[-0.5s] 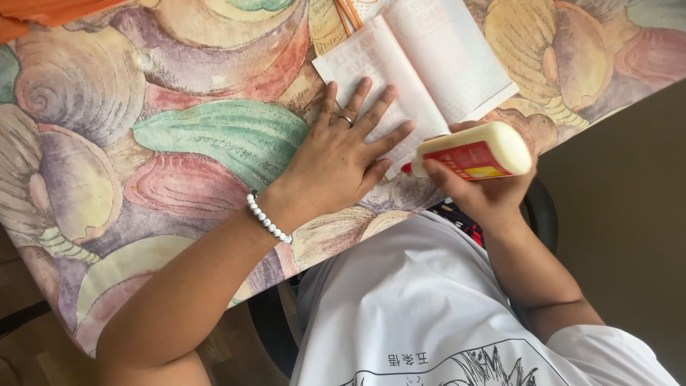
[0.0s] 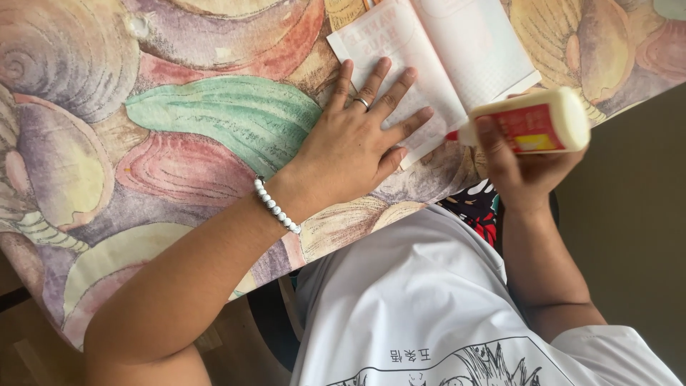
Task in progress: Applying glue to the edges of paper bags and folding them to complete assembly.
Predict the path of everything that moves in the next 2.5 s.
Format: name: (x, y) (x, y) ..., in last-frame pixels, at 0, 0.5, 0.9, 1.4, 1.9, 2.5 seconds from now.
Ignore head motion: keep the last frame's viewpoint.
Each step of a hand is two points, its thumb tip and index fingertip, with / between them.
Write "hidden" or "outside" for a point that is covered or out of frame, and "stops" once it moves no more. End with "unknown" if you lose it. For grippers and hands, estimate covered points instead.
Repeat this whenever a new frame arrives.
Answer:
white glue bottle with red label: (525, 123) (513, 138) (480, 158) (501, 147) (514, 147) (554, 120)
right hand: (486, 116)/(514, 107) (474, 128)/(506, 113) (439, 151)/(466, 136) (464, 139)/(489, 127) (476, 133)/(508, 122) (516, 104)/(531, 110)

